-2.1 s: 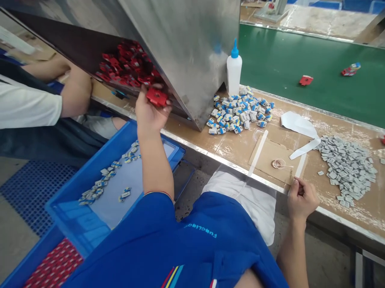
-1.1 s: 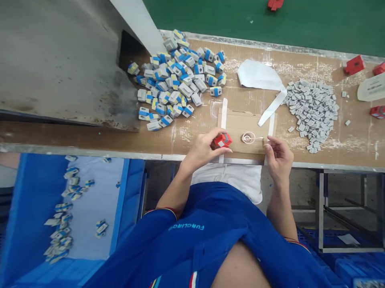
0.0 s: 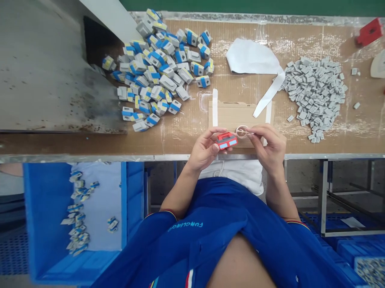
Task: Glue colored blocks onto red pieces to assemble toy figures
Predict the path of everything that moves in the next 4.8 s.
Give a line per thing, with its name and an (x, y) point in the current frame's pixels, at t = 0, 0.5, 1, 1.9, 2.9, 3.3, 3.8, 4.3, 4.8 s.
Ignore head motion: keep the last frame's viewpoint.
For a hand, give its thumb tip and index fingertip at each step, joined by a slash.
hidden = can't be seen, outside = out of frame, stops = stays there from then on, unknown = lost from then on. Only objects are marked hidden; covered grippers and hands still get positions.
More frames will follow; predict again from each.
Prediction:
thin glue applicator stick: (245, 133) (249, 132) (254, 129) (237, 137) (249, 132) stops
small flat gray tile: (291, 118) (291, 118) (291, 118) (291, 118) (291, 118) (291, 118) (272, 132) (245, 151) (233, 146)
left hand: (220, 145)/(225, 133) (219, 143)/(225, 133) (215, 137)/(225, 132) (218, 139)/(229, 133) (213, 135)/(224, 131) (212, 139)/(228, 135) (223, 147)/(226, 127) (230, 154)/(232, 135) (230, 155)/(233, 136)
right hand: (248, 133)/(243, 133) (250, 133)/(248, 134) (265, 126)/(263, 130) (242, 139)/(241, 138) (249, 133)/(248, 134) (294, 120)/(296, 117) (292, 121)/(288, 118) (246, 153)/(244, 149) (233, 147)/(233, 148)

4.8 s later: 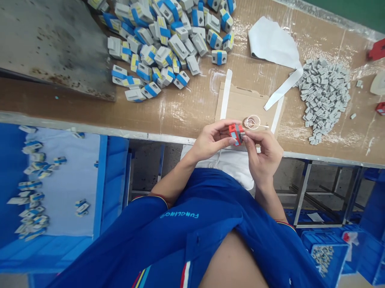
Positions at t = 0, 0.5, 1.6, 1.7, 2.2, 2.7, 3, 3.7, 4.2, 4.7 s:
red toy body piece with light-blue windows: (236, 134) (235, 134) (238, 145) (237, 144) (239, 143) (238, 145) (238, 141) (240, 143) (238, 144) (240, 140)
left hand: (238, 144)/(243, 126) (239, 143)/(242, 129) (235, 152)/(243, 142) (235, 152)/(243, 141) (236, 152)/(247, 138) (237, 151)/(244, 140) (238, 149)/(244, 138) (239, 153)/(246, 140) (236, 151)/(246, 141) (239, 151)/(245, 136)
right hand: (243, 136)/(242, 137) (243, 139)/(236, 143) (240, 150)/(244, 157) (240, 149)/(244, 156) (241, 150)/(242, 155) (239, 151)/(242, 159) (241, 147)/(244, 156) (244, 148)/(246, 157) (241, 147)/(246, 157) (243, 147)/(243, 152)

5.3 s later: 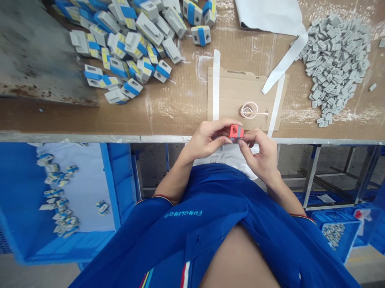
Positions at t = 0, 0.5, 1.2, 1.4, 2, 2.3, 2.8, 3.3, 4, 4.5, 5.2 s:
red toy body piece with light-blue windows: (236, 133) (235, 132) (235, 135) (236, 134) (233, 133) (231, 131) (230, 128) stops
thin glue applicator stick: (259, 113) (259, 113) (259, 113) (259, 113) (258, 114) (255, 112) (259, 111) (257, 119) (245, 123) (245, 121) (250, 125)
left hand: (235, 144)/(242, 127) (236, 144)/(240, 129) (236, 148)/(239, 131) (238, 152)/(242, 128) (238, 148)/(239, 126) (237, 146)/(237, 124) (238, 142)/(235, 119) stops
right hand: (239, 141)/(241, 146) (238, 141)/(243, 148) (237, 144)/(240, 150) (242, 142)/(242, 148) (263, 116)/(262, 112) (256, 110)/(252, 111) (271, 105)/(267, 108) (274, 113)/(270, 115) (256, 118)/(255, 119) (254, 119)/(254, 117) (259, 126)/(257, 125)

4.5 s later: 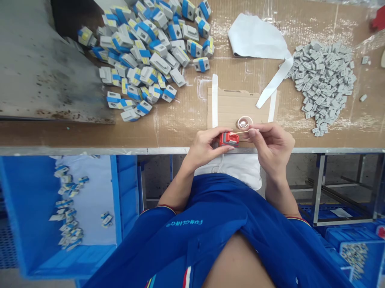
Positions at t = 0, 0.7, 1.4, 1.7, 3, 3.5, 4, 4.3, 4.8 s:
red toy body piece with light-blue windows: (229, 139) (229, 139) (228, 140) (228, 140) (169, 148) (193, 146) (202, 147) (203, 145) (211, 142)
thin glue applicator stick: (241, 133) (246, 137) (241, 142) (246, 136) (253, 124) stops
gray, blue and yellow toy head block: hidden hidden hidden hidden (184, 110) (219, 144) (230, 160) (232, 151) (227, 145)
left hand: (236, 151)/(233, 133) (235, 152)/(233, 132) (236, 152)/(233, 133) (234, 152)/(232, 132) (165, 158)/(176, 130) (184, 154)/(198, 134) (189, 149)/(210, 130) (198, 152)/(210, 124) (216, 158)/(217, 131)
right hand: (248, 132)/(248, 129) (253, 137)/(252, 137) (243, 143)/(240, 144) (254, 138)/(253, 135) (175, 119)/(183, 106) (215, 162)/(217, 133) (232, 165)/(225, 148) (231, 158)/(221, 132) (224, 154)/(224, 139)

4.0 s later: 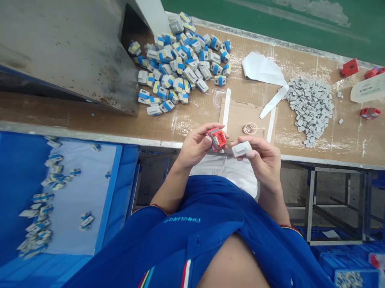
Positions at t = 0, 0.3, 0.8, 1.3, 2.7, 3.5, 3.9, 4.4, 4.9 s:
red toy body piece with light-blue windows: (217, 139) (217, 138) (224, 137) (232, 136) (238, 147) (236, 146) (232, 145) (231, 140) (233, 142)
small flat gray tile: hidden hidden hidden hidden (240, 141) (238, 139) (233, 138) stops
gray, blue and yellow toy head block: (241, 149) (242, 143) (237, 139) (242, 141) (242, 134) (241, 134) (237, 132) stops
left hand: (210, 137)/(223, 129) (214, 142)/(224, 123) (228, 150)/(229, 130) (236, 148)/(239, 128) (235, 153)/(241, 128) (230, 151)/(237, 129) (225, 153)/(226, 128) (224, 150)/(224, 126) (227, 151)/(231, 127)
right hand: (245, 150)/(237, 141) (243, 147)/(235, 128) (235, 146)/(234, 136) (238, 148)/(238, 137) (232, 155)/(246, 127) (232, 155)/(249, 129) (232, 155)/(248, 126) (231, 150)/(241, 125) (232, 146)/(239, 125)

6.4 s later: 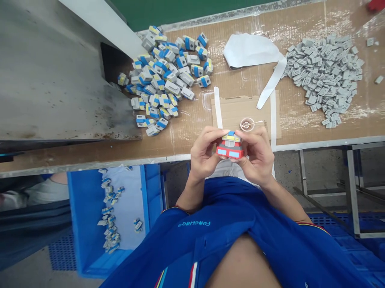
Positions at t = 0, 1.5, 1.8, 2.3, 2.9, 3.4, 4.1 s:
red toy body piece with light-blue windows: (229, 151) (225, 142) hidden hidden hidden hidden hidden
small flat gray tile: (230, 144) (225, 133) hidden hidden hidden hidden hidden
gray, blue and yellow toy head block: (231, 137) (226, 125) hidden hidden hidden hidden hidden
left hand: (229, 159)/(227, 132) (225, 150)/(224, 120) unknown
right hand: (230, 157)/(234, 131) (226, 149)/(230, 121) unknown

